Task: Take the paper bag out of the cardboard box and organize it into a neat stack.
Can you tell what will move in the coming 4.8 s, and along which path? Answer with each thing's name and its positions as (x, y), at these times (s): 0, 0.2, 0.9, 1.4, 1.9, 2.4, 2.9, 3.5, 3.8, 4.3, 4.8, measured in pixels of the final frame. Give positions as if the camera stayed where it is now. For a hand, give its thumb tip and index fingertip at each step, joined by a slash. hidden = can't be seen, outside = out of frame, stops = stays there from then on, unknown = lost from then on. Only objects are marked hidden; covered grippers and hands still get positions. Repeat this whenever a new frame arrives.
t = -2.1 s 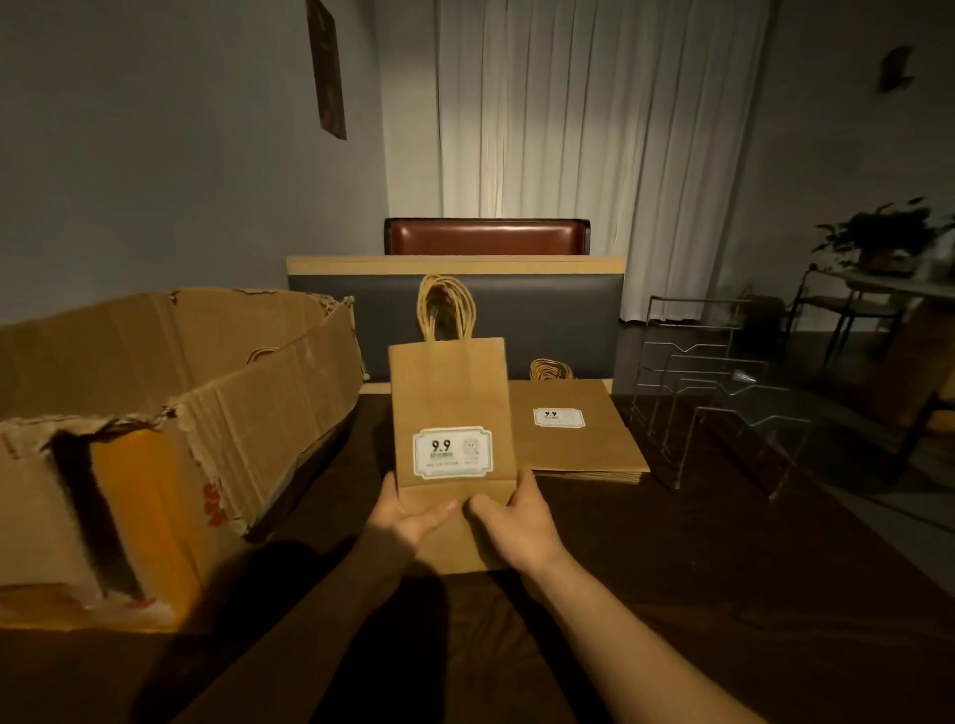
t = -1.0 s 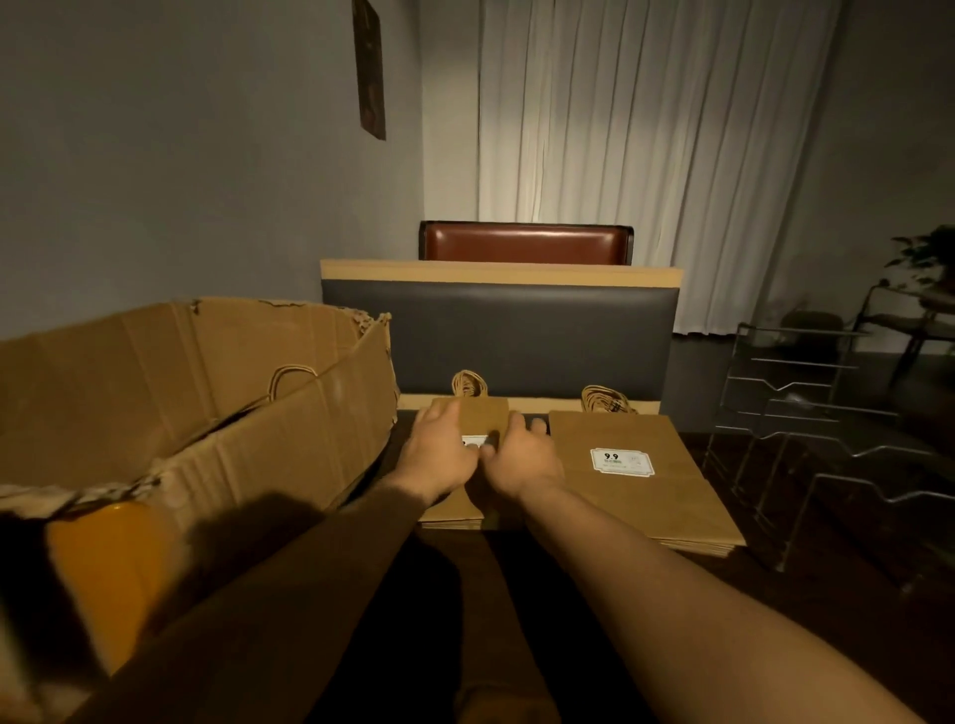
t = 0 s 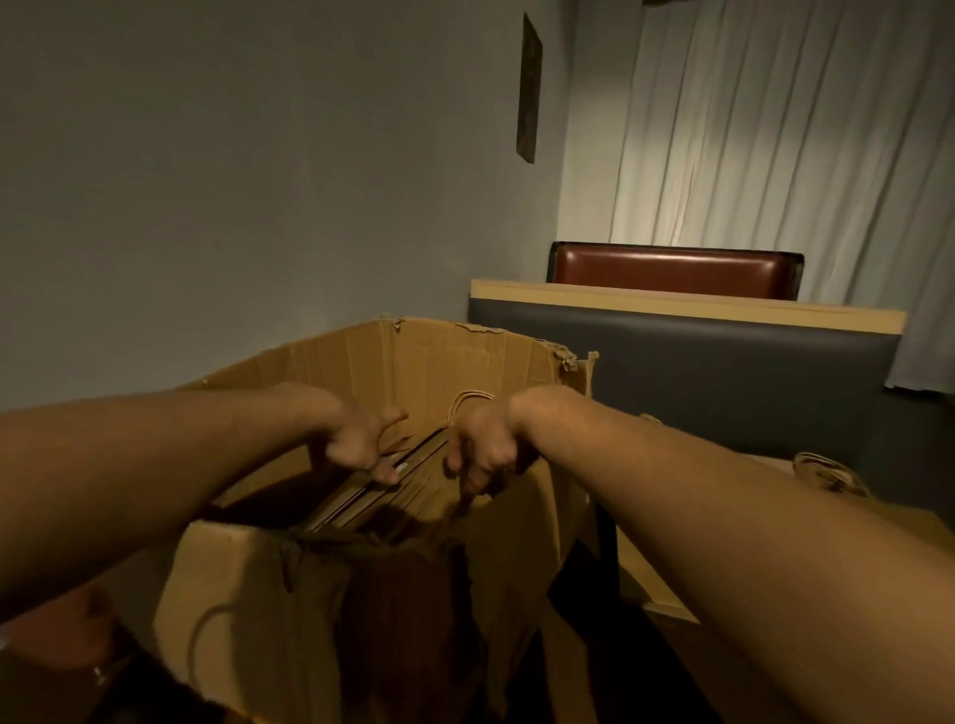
bunch of small brown paper bags: (400, 485) (407, 488) (420, 489) (424, 471) (403, 439) (394, 455) (418, 403) (594, 291) (858, 677) outside outside
left hand: (392, 477)/(400, 408) (363, 498)/(358, 481) (352, 512)/(386, 470) (461, 395)/(442, 438) (364, 401)/(363, 397) (405, 425)/(385, 439) (429, 345)/(436, 358) (531, 250)/(541, 234) (768, 603)/(749, 562) (790, 688)/(821, 699) (793, 715)/(820, 706)
right hand: (482, 476)/(463, 467) (488, 488)/(476, 488) (514, 477)/(493, 479) (447, 410)/(450, 416) (519, 467)/(507, 452) (476, 474)/(468, 476) (441, 366)/(438, 314) (679, 280)/(657, 267) outside/(928, 608) outside outside

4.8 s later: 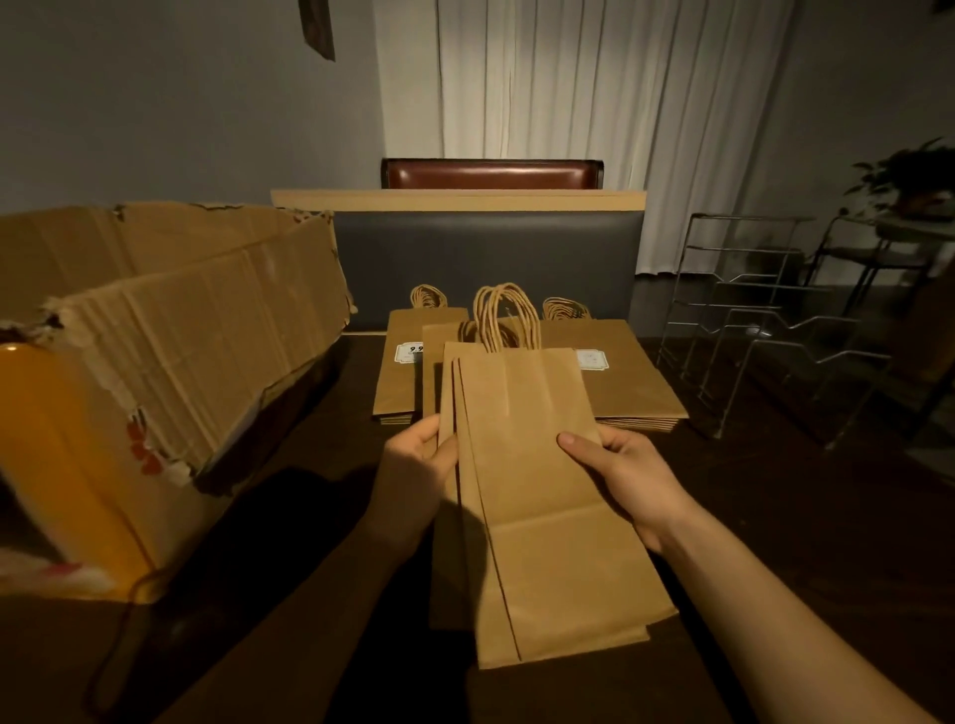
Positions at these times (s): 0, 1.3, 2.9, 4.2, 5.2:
bunch of small brown paper bags: (530, 496) (510, 456) (596, 437) (515, 389) (427, 344)
left hand: (464, 439)/(477, 425) (446, 430)/(445, 416) (430, 411)/(430, 399) (497, 474)/(469, 415) (414, 372)/(411, 342)
right hand: (561, 439)/(550, 444) (566, 435)/(567, 418) (609, 401)/(576, 391) (543, 446)/(551, 401) (447, 365)/(449, 361)

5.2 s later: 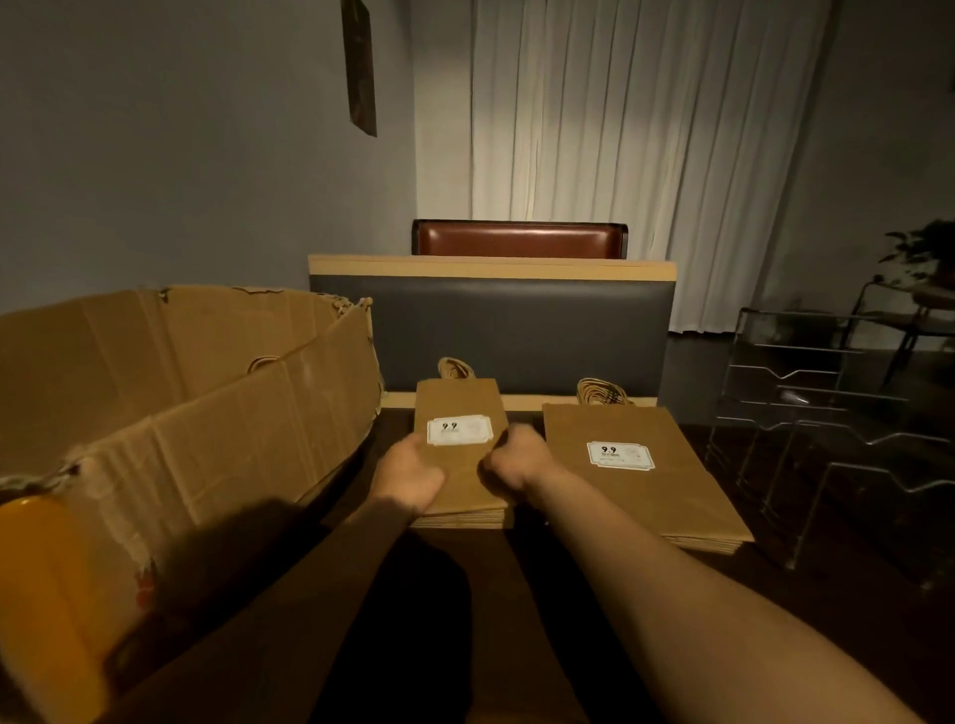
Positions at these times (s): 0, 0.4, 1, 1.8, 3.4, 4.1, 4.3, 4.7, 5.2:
bunch of small brown paper bags: (461, 443) (460, 448) (463, 449) (447, 460) stops
bunch of small brown paper bags: hidden hidden hidden hidden (100, 453) (110, 450) (96, 423) (109, 316) (298, 173)
left hand: (445, 472)/(443, 436) (445, 449)/(430, 445) (438, 433)/(444, 453) (396, 295)/(396, 287) (94, 425)/(163, 385) (107, 390)/(125, 410) (128, 332)/(145, 360) (76, 281)/(85, 284) (183, 92)/(230, 140)
right hand: (480, 464)/(483, 459) (476, 460)/(480, 445) (484, 443)/(500, 451) (398, 305)/(429, 300) (220, 429)/(173, 439) (166, 398)/(165, 410) (144, 338)/(145, 343) (159, 296)/(197, 215) (374, 193)/(357, 180)

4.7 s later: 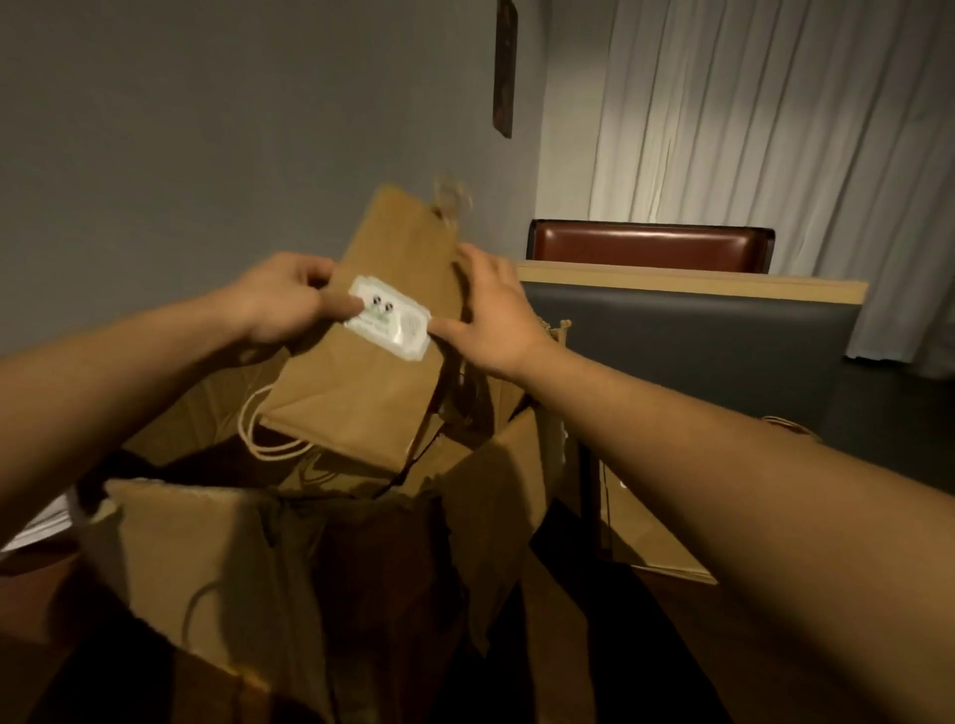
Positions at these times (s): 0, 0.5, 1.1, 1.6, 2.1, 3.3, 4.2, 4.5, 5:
bunch of small brown paper bags: (380, 336) (658, 231) (841, 663) (921, 636) (951, 698) (854, 636) (682, 477) (653, 481) (699, 498)
left hand: (363, 305)/(365, 306) (589, 159)/(604, 200) (713, 612)/(717, 608) (704, 606)/(655, 525) (809, 693)/(762, 634) (811, 690)/(799, 602) (642, 480)/(592, 465) (639, 490)/(634, 490) (703, 549)/(675, 488)
right hand: (422, 320)/(452, 243) (733, 252)/(697, 232) (943, 671)/(906, 623) outside/(954, 609) outside/(902, 625) (913, 688)/(917, 623) (712, 472)/(708, 478) (681, 497)/(670, 489) (727, 539)/(731, 494)

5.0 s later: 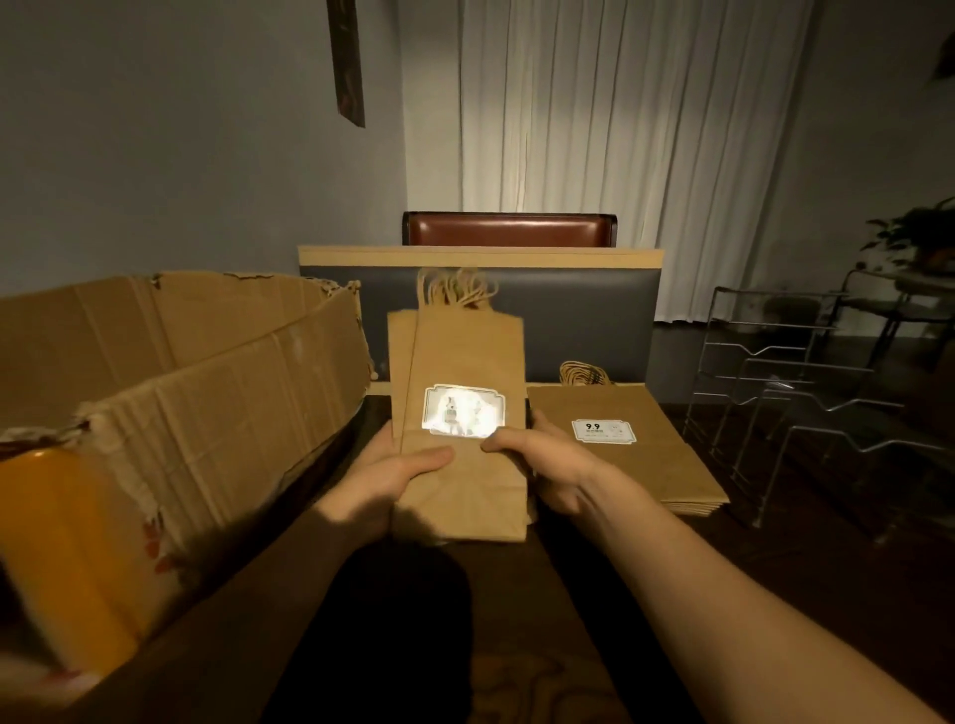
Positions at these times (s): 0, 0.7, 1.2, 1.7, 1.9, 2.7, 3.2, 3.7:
bunch of small brown paper bags: (463, 421) (474, 506) (476, 506) (470, 476) (467, 478) (444, 367) (449, 422) (456, 424)
left hand: (458, 460)/(446, 416) (470, 494)/(434, 436) (483, 519)/(448, 469) (475, 541)/(433, 469) (475, 563)/(422, 467) (449, 419)/(422, 383) (440, 451)/(426, 434) (455, 434)/(445, 434)
right hand: (480, 449)/(498, 416) (499, 535)/(509, 454) (478, 507)/(516, 432) (483, 535)/(516, 440) (484, 576)/(521, 449) (463, 429)/(479, 396) (445, 448)/(462, 440) (469, 450)/(480, 441)

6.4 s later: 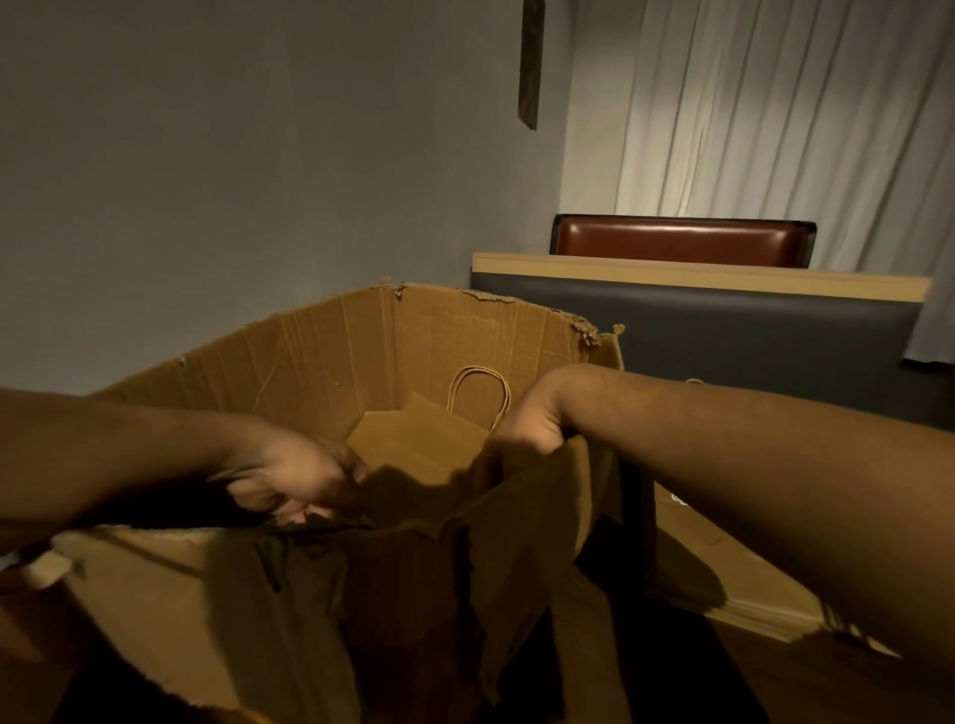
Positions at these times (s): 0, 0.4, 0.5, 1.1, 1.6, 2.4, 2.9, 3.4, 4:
bunch of small brown paper bags: (418, 463) (430, 464) (430, 464) (426, 466) (422, 467) (418, 461) (423, 341) (750, 147) outside
left hand: (351, 519)/(349, 527) (411, 526)/(477, 499) unknown

